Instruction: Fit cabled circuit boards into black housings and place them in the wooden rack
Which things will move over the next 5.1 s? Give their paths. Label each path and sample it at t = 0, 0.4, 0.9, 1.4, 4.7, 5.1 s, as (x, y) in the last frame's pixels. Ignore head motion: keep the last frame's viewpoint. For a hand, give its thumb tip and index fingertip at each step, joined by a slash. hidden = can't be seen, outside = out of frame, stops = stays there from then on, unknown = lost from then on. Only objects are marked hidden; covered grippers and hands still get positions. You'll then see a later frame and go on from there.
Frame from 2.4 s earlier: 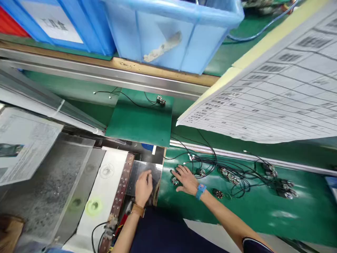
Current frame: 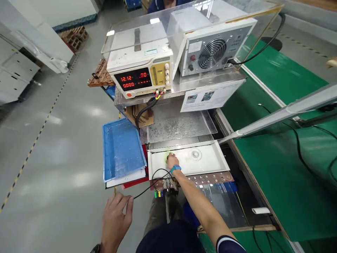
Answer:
small cabled motor with circuit board: (170, 157) (169, 158) (169, 158) (169, 158) (177, 156) outside
left hand: (131, 197)/(132, 202) (177, 222)/(170, 223) (175, 182)/(177, 186) (180, 189)/(178, 195) unknown
right hand: (164, 158)/(167, 154) (158, 169)/(154, 176) (176, 191)/(178, 202) (176, 196)/(179, 207) (175, 156)/(176, 152) outside

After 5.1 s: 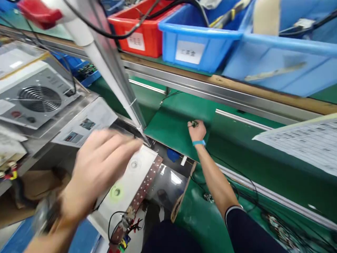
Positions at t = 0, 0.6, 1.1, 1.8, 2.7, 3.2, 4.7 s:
small cabled motor with circuit board: (194, 124) (204, 119) stops
small cabled motor with circuit board: hidden (210, 197) (205, 196) (247, 211) (117, 194) hidden (116, 194)
right hand: (189, 123)/(192, 122) (203, 181)/(206, 174) (208, 203)/(204, 196) (217, 216)/(209, 199) (116, 199)/(116, 193) unknown

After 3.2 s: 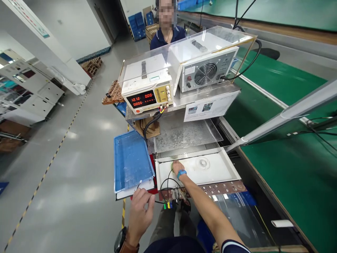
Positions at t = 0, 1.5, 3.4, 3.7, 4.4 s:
left hand: (151, 194)/(153, 204) (182, 198)/(184, 206) (186, 200)/(189, 205) unknown

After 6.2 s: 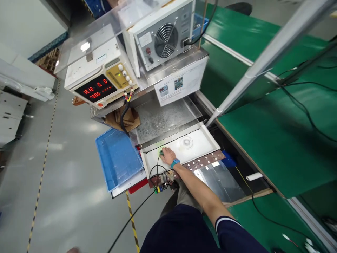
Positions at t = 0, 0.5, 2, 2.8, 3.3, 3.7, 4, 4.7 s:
small cabled motor with circuit board: (162, 153) (302, 142) outside outside outside hidden hidden hidden
small cabled motor with circuit board: hidden hidden (285, 247) (233, 194) (202, 161) (162, 152) (159, 154) (152, 158)
right hand: (158, 155)/(160, 152) (295, 137)/(300, 139) (276, 247)/(284, 243) unknown

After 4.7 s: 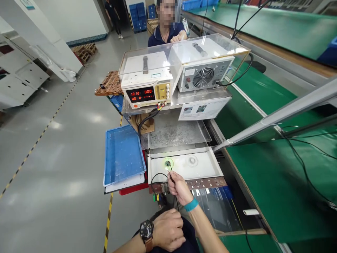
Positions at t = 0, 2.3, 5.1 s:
small cabled motor with circuit board: (167, 164) (168, 163) outside
left hand: (186, 238)/(178, 242) (180, 193)/(177, 197) unknown
right hand: (169, 170)/(167, 179) (168, 165)/(169, 161) (315, 191)/(319, 195)

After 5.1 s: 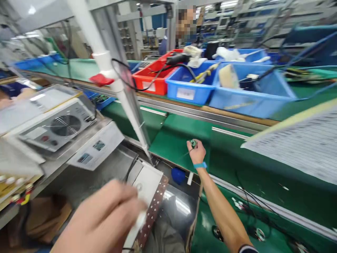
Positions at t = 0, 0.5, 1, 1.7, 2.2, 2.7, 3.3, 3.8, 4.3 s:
small cabled motor with circuit board: (194, 144) (205, 139) (205, 140) hidden hidden hidden hidden hidden hidden
small cabled motor with circuit board: hidden (227, 205) (232, 205) (109, 223) (119, 227) (121, 223) stops
right hand: (188, 142)/(191, 141) (203, 147)/(206, 148) (232, 209)/(227, 199) (112, 226)/(111, 219) (117, 235)/(118, 227) outside outside outside outside

